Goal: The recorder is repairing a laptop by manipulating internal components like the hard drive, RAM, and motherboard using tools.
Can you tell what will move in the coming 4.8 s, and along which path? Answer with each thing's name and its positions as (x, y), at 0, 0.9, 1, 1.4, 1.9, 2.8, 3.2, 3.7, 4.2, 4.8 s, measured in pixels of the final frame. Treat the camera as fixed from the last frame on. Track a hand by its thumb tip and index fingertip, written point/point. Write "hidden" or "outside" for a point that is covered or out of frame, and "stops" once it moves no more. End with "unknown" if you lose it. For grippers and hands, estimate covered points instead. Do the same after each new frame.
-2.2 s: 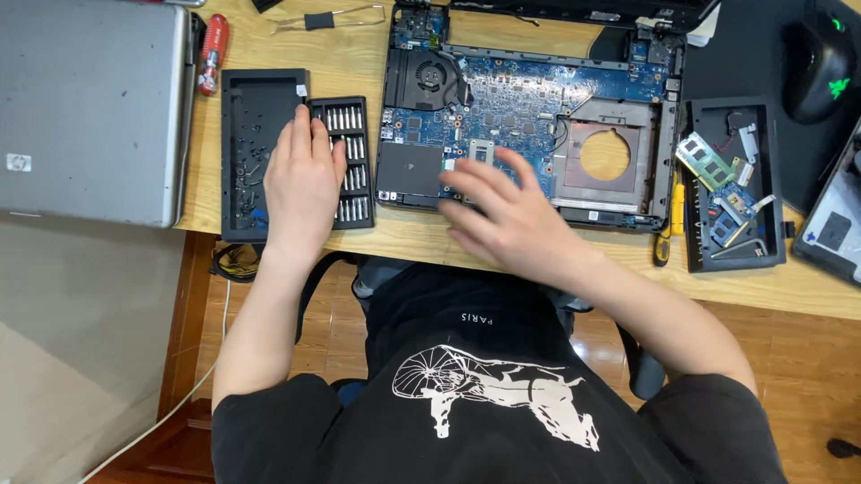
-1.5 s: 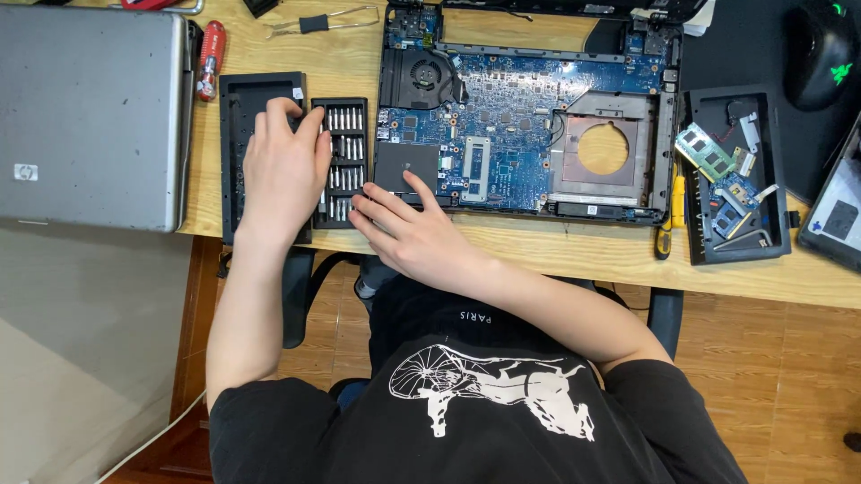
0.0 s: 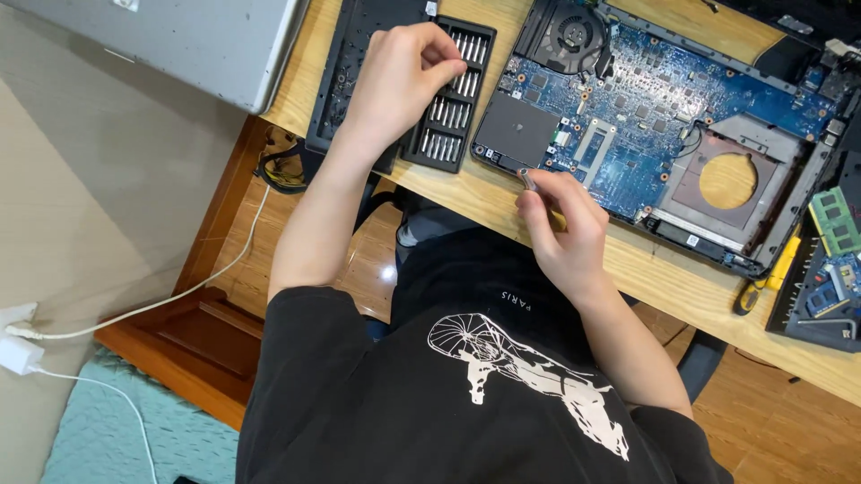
silver precision screwdriver: (541, 198) (540, 204) (538, 204) (553, 206) (622, 247) (614, 253) (613, 253) (618, 261) (613, 263) (615, 278)
small screwdriver bit: hidden hidden hidden (460, 79) (591, 201) (589, 238) hidden hidden hidden hidden
left hand: (462, 65)/(456, 60) (459, 92)/(453, 69) (456, 93)/(452, 71) (462, 88)/(457, 79) (573, 215)/(574, 202) (580, 249)/(591, 229) (580, 252)/(592, 233) (586, 263)/(595, 244) (592, 274)/(597, 255) (594, 348)/(629, 296)
right hand: (530, 193)/(530, 177) (525, 196)/(528, 178) (524, 197)/(528, 180) (539, 200)/(539, 179) (608, 246)/(621, 227) (613, 262)/(620, 244) (616, 262)/(620, 248) (621, 269)/(624, 253) (616, 268)/(618, 252) (624, 283)/(607, 278)

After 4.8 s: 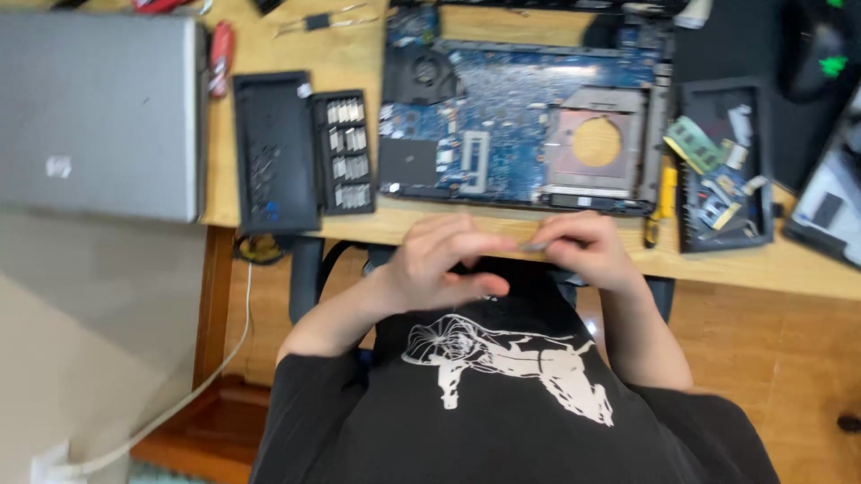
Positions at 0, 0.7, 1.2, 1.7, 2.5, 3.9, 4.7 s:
silver precision screwdriver: (541, 246) (506, 279) (565, 194) (584, 189) (571, 209) (569, 198) (549, 205)
small screwdriver bit: hidden hidden hidden hidden (543, 218) (509, 193) (493, 195)
left hand: (515, 312)/(523, 256) (539, 367)/(569, 376) (302, 171)/(294, 165) (269, 163)/(266, 148) unknown
right hand: (548, 248)/(535, 249) (502, 262)/(510, 282) (565, 202)/(562, 186) (596, 198)/(592, 191) (589, 209)/(584, 207) (573, 202)/(584, 196) (551, 208)/(564, 200)

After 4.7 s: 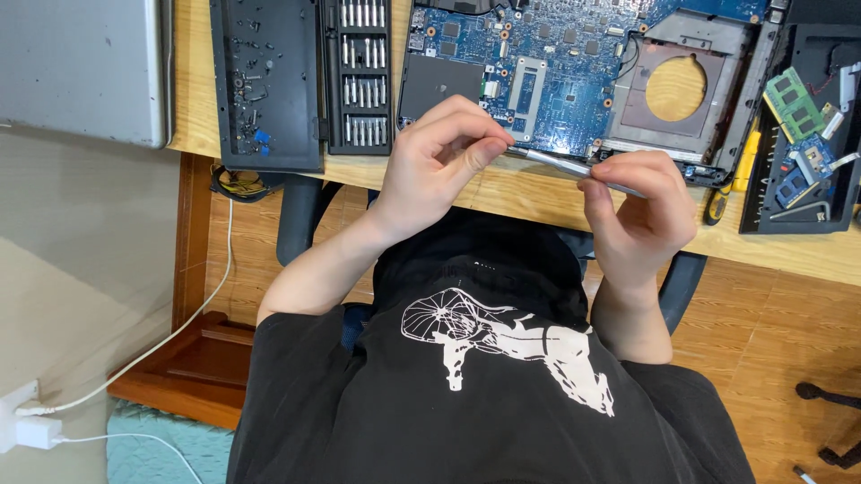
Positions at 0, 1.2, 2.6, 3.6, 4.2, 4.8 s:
silver precision screwdriver: (584, 172) (610, 145) (542, 117) (546, 106) stops
small screwdriver bit: (518, 151) (545, 132) (522, 116) stops
left hand: (500, 147)/(506, 141) (483, 143)/(473, 123) (490, 146)/(506, 112) (494, 149)/(507, 111) (494, 149)/(507, 112) (488, 150)/(518, 118)
right hand: (584, 176)/(604, 170) (614, 151)/(629, 143) (549, 124)/(558, 114) (554, 112)/(563, 95) stops

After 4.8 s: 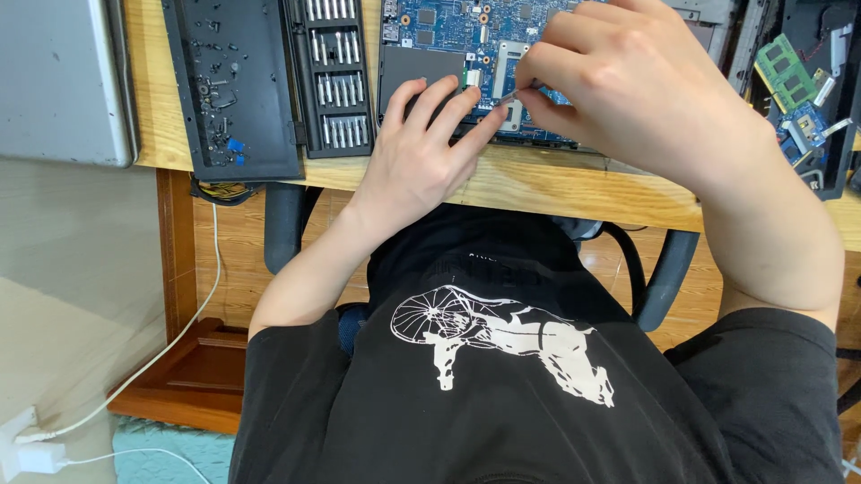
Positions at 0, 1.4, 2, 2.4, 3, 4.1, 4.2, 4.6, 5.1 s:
silver precision screwdriver: (522, 91) (638, 95) (659, 113) (647, 112) (586, 150) (589, 163) stops
small screwdriver bit: (502, 102) (567, 92) (586, 107) (576, 108) (517, 142) (519, 160) stops
tiny black screw: hidden hidden hidden hidden (509, 144) (511, 163) stops
left hand: (472, 142)/(499, 107) (484, 111)/(482, 101) (480, 113)/(475, 105) (483, 114)/(487, 100) (504, 153)/(517, 122) (507, 172)/(523, 136) stops
right hand: (528, 94)/(542, 77) (656, 98)/(664, 98) (659, 111)/(674, 104) (650, 114)/(662, 112) (591, 151)/(614, 143) (595, 159)/(618, 155) (596, 159)/(619, 155) (593, 162)/(616, 157) (587, 162)/(614, 155)

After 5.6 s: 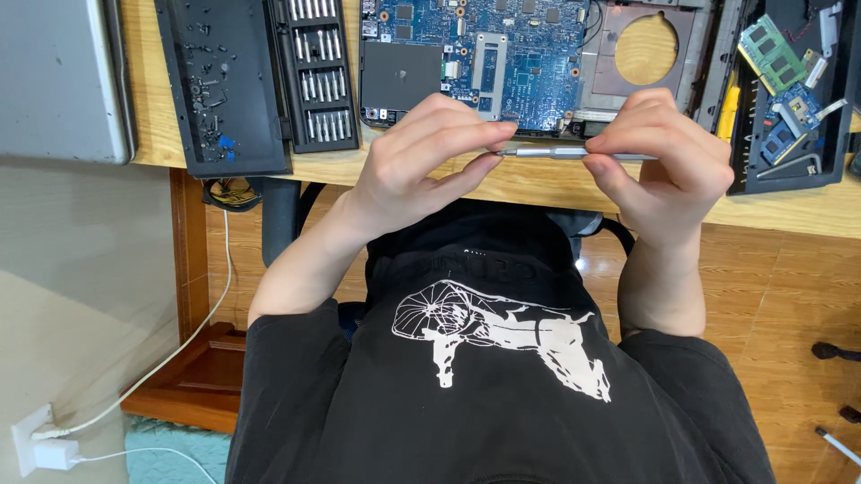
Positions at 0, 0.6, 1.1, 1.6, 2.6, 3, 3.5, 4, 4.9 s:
silver precision screwdriver: (584, 153) (582, 153) (586, 128) (545, 94) (509, 90) (485, 73) (479, 75) (485, 73) (497, 69)
small screwdriver bit: (509, 152) (506, 152) (513, 128) (489, 102) (484, 98) hidden hidden hidden hidden
tiny black screw: (499, 153) (496, 152) (504, 128) (480, 102) hidden hidden hidden hidden hidden
left hand: (499, 160)/(510, 127) (499, 162)/(507, 132) (463, 122)/(460, 104) (460, 119)/(464, 96) (464, 120)/(474, 91) (464, 117)/(470, 91) (465, 116)/(469, 96) (467, 118)/(469, 101) (469, 118)/(476, 94)
right hand: (578, 150)/(604, 141) (578, 149)/(603, 141) (594, 123)/(607, 113) (561, 97)/(561, 90) (515, 96)/(525, 84) (489, 94)/(518, 68) (496, 89)/(515, 58) (516, 90)/(524, 71) (527, 87)/(533, 79)

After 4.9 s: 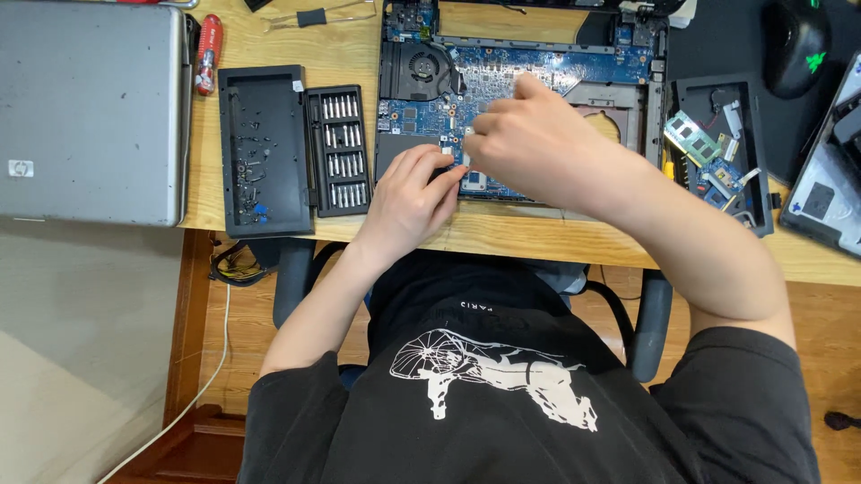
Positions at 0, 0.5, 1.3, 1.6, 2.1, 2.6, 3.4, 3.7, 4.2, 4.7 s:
silver precision screwdriver: (472, 151) (555, 167) (383, 287) (406, 259) (549, 192) (552, 195) (531, 204) (537, 201) (533, 204) (522, 199)
small screwdriver bit: hidden (502, 162) (348, 282) (373, 254) (510, 178) (509, 182) (479, 191) (489, 185) (474, 186) (469, 185)
left hand: (454, 187)/(458, 169) (478, 215)/(476, 185) (554, 255)/(569, 227) (516, 262)/(526, 230) unknown
right hand: (496, 162)/(499, 156) (560, 178)/(556, 165) (433, 290)/(399, 279) (454, 273)/(424, 259) (576, 194)/(566, 188) (575, 198)/(564, 193) (550, 206)/(545, 194) (558, 202)/(554, 191) (548, 201)/(551, 198) (541, 197)/(541, 193)

